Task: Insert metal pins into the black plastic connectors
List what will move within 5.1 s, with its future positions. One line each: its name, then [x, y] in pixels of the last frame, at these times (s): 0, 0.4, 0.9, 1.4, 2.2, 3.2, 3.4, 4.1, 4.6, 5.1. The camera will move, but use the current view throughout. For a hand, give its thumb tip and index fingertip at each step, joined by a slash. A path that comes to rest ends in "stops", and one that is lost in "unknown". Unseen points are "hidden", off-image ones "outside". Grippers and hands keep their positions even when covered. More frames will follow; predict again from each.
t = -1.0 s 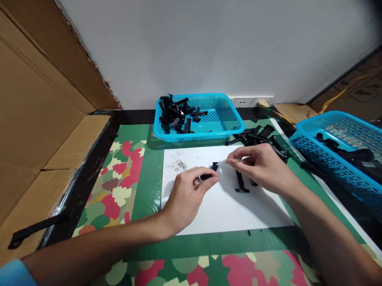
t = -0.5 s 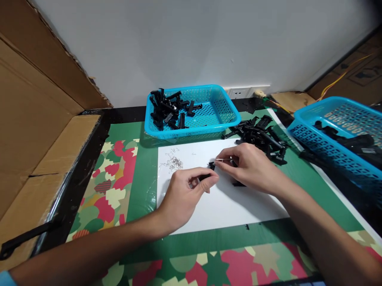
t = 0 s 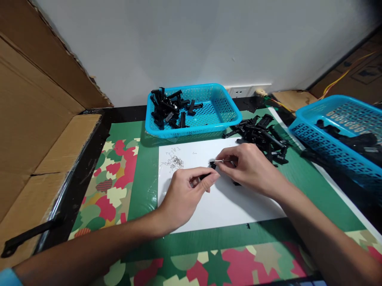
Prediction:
black plastic connector: [207, 172] [206, 171] [207, 171] [207, 169] [212, 167] [232, 164] [252, 165] hidden hidden hidden
thin metal pick tool: [222, 161] [220, 167] [229, 153] [225, 141] [222, 165] [241, 163] [251, 166] hidden hidden hidden
left hand: [219, 174]/[220, 181] [217, 172]/[214, 191] [217, 172]/[219, 183] [215, 171]/[217, 183] [213, 172]/[215, 185] [209, 175]/[208, 162] [204, 177]/[212, 175] [202, 179]/[212, 181] [202, 182]/[211, 184] [202, 181]/[209, 183]
right hand: [220, 164]/[218, 167] [222, 165]/[219, 171] [228, 154]/[220, 158] [217, 142]/[223, 146] [213, 149]/[225, 154] [234, 163]/[231, 167] [248, 165]/[254, 172] [232, 168]/[238, 168] [190, 117]/[184, 115] [196, 115]/[194, 115]

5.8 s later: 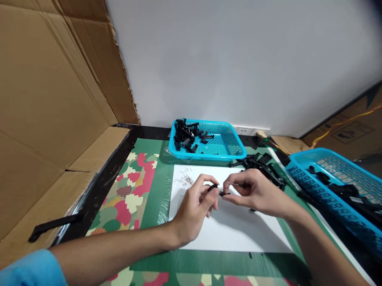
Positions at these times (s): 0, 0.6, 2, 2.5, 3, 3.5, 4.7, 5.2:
black plastic connector: [216, 190] [202, 168] [213, 174] [216, 178] [212, 177] [212, 177] [215, 178] [215, 178]
thin metal pick tool: hidden [221, 196] [227, 185] [232, 183] [229, 186] [228, 188] [232, 196] [229, 205]
left hand: [219, 189]/[218, 186] [206, 178]/[205, 184] [214, 183]/[219, 188] [216, 184]/[214, 196] [217, 186]/[216, 193] [217, 186]/[216, 195] [215, 189]/[210, 185] [219, 188]/[216, 175]
right hand: [222, 198]/[227, 198] [214, 204]/[214, 205] [220, 186]/[215, 187] [218, 191]/[216, 194] [219, 184]/[219, 191] [216, 191]/[220, 196] [228, 192]/[223, 196] [228, 192]/[222, 191]

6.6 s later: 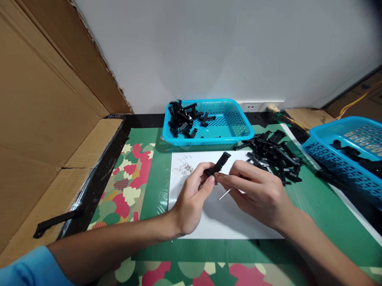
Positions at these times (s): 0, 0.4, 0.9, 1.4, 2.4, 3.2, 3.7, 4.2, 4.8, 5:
black plastic connector: [218, 164] [220, 163] [222, 167] [225, 178] [221, 180] [220, 179] [219, 165] [218, 167] [218, 167] [220, 173]
thin metal pick tool: [225, 194] [228, 183] [256, 168] [243, 161] [230, 164] [232, 165] [236, 174] [238, 179] stops
left hand: [217, 174]/[224, 167] [217, 172]/[222, 167] [211, 168]/[221, 183] [217, 175]/[221, 190] [217, 175]/[221, 190] [216, 174]/[216, 191] [215, 173]/[224, 177] [216, 172]/[219, 186] [217, 175]/[216, 185] [216, 173]/[215, 187]
right hand: [227, 177]/[219, 182] [226, 174]/[218, 177] [244, 164]/[226, 155] [230, 165]/[229, 169] [220, 172]/[222, 180] [222, 170]/[223, 178] [230, 174]/[223, 172] [226, 172]/[223, 175] [226, 173]/[224, 178] [223, 173]/[224, 180]

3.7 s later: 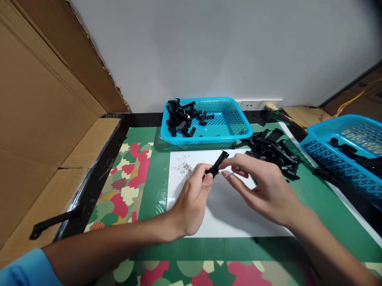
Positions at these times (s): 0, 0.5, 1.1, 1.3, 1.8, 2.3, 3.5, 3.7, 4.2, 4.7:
black plastic connector: [217, 164] [217, 165] [216, 165] [218, 172] [225, 177] [225, 180] [227, 181] [226, 182] [209, 166] [209, 169]
thin metal pick tool: [234, 173] [236, 177] [234, 176] [235, 177] [237, 166] [238, 168] [237, 168] [244, 160] [241, 172] [232, 179]
left hand: [214, 171]/[222, 175] [214, 171]/[217, 185] [216, 173]/[215, 183] [214, 172]/[214, 186] [219, 177]/[220, 190] [218, 182]/[221, 198] [218, 184]/[218, 202] [218, 184]/[219, 201] [200, 162]/[200, 181] [204, 165]/[203, 182]
right hand: [228, 173]/[221, 171] [224, 171]/[221, 174] [225, 172]/[223, 176] [222, 172]/[222, 179] [231, 163]/[232, 169] [233, 170]/[231, 175] [237, 170]/[232, 171] [245, 161]/[237, 164] [236, 173]/[235, 177] [233, 184]/[237, 191]

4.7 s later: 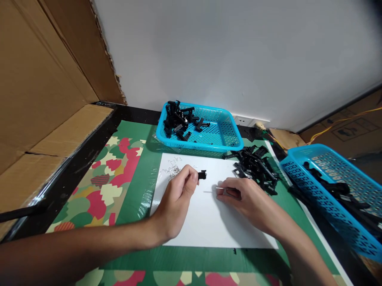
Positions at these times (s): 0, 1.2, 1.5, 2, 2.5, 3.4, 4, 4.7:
black plastic connector: [201, 176] [197, 186] [197, 184] [201, 185] [209, 182] [203, 185] [203, 186] [200, 194]
thin metal pick tool: [220, 188] [219, 184] [216, 181] [226, 176] [217, 177] [215, 181] [215, 179] [212, 179]
left hand: [197, 172]/[193, 188] [212, 187]/[208, 196] [215, 189]/[209, 194] [210, 195]/[207, 193] [207, 184]/[197, 191] [206, 183]/[197, 191] [207, 181]/[199, 191] [213, 186]/[202, 196]
right hand: [220, 193]/[222, 200] [215, 189]/[216, 193] [212, 185]/[213, 191] [221, 177]/[221, 185] [216, 179]/[214, 184] [215, 182]/[212, 185] [216, 180]/[211, 187] [209, 179]/[211, 186]

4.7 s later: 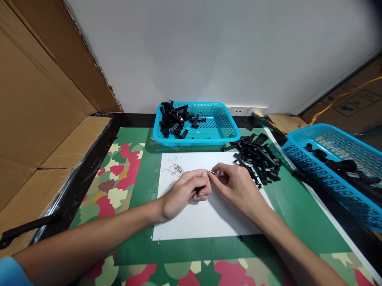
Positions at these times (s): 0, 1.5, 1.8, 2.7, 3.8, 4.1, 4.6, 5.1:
black plastic connector: [199, 188] [201, 180] [200, 180] [197, 179] [200, 180] [200, 180] [201, 179] [212, 186]
thin metal pick tool: [213, 172] [213, 169] [211, 171] [212, 174] [221, 160] [221, 159] [222, 173] [222, 189]
left hand: [211, 179]/[201, 190] [206, 176]/[199, 187] [204, 173]/[197, 183] [201, 172]/[193, 181] [206, 175]/[197, 185] [204, 177]/[194, 185] [206, 176]/[196, 186] [216, 206]/[212, 214]
right hand: [209, 173]/[212, 180] [212, 169]/[213, 175] [213, 172]/[211, 177] [213, 174]/[210, 176] [211, 164]/[214, 168] [211, 166]/[213, 172] [211, 168]/[213, 173] [219, 185]/[213, 189]

